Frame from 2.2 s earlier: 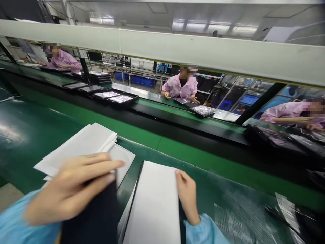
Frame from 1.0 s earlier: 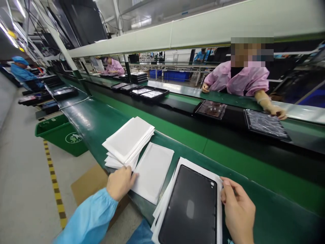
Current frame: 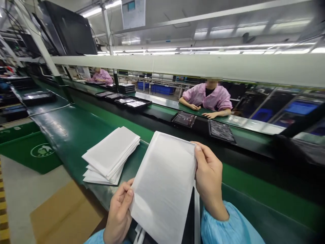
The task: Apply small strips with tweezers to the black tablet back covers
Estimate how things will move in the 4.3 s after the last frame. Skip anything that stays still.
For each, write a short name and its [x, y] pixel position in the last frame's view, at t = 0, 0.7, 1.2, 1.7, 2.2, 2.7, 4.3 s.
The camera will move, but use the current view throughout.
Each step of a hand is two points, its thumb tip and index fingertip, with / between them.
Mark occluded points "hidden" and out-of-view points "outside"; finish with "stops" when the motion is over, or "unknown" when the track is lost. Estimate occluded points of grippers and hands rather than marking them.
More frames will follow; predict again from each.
black tablet back cover: [190, 224] [171, 209] [156, 197] [184, 193] [184, 193] [184, 193] [128, 177]
white foam sleeve: [165, 186] [177, 198] [183, 205] [162, 184] [162, 184] [162, 184] hidden
white foam sleeve: [111, 150] [111, 150] [111, 150] [111, 150] [126, 157] [127, 151] [182, 194]

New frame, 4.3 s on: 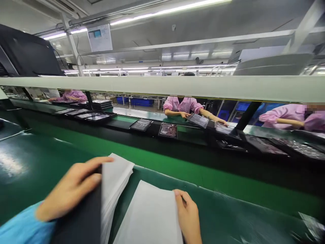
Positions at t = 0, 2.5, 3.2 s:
black tablet back cover: [84, 217] [94, 240] [158, 226]
white foam sleeve: [114, 178] [155, 221] [126, 233]
white foam sleeve: hidden [109, 180] [103, 190]
left hand: [118, 180]/[126, 166] [93, 183]/[95, 173] [83, 184]/[83, 191]

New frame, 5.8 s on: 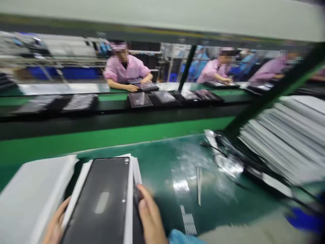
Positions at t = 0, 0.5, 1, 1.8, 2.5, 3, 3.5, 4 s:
black tablet back cover: [102, 201] [119, 193] [135, 184] stops
white foam sleeve: [79, 190] [97, 185] [116, 180] stops
stack of covers and sleeves: [133, 197] [148, 188] [161, 181] stops
metal tweezers: [199, 185] [201, 180] [220, 201] [198, 214] [210, 216] [210, 215] [209, 213] [220, 211]
small adhesive strip: hidden hidden hidden hidden [183, 208] [183, 209] [183, 207] [194, 213]
right hand: [141, 203]/[139, 189] [195, 182]/[202, 171] [221, 200]/[215, 198] [203, 218]/[197, 209] [203, 214]/[202, 212] [205, 214]/[205, 212] [205, 212]/[206, 210] [217, 210]/[218, 208]

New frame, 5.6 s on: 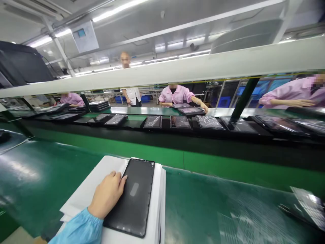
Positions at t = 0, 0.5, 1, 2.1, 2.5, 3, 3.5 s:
black tablet back cover: [133, 195] [134, 197] [186, 216] [201, 237] outside outside [199, 243]
white foam sleeve: [155, 200] [160, 208] [221, 203] [194, 214] [193, 219] [192, 218] [190, 216]
left hand: [123, 177]/[121, 183] [132, 173]/[130, 177] [186, 227]/[182, 214] outside outside outside outside

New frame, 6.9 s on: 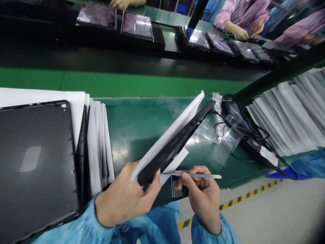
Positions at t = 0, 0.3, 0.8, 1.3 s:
black tablet back cover: [175, 146] [187, 144] [191, 150] [192, 151]
white foam sleeve: [168, 136] [174, 138] [178, 142] [178, 143]
metal tweezers: [193, 176] [196, 174] [199, 173] [203, 177]
left hand: [155, 173]/[161, 175] [155, 175]/[170, 178] [151, 176]/[170, 174] [150, 176]/[171, 177]

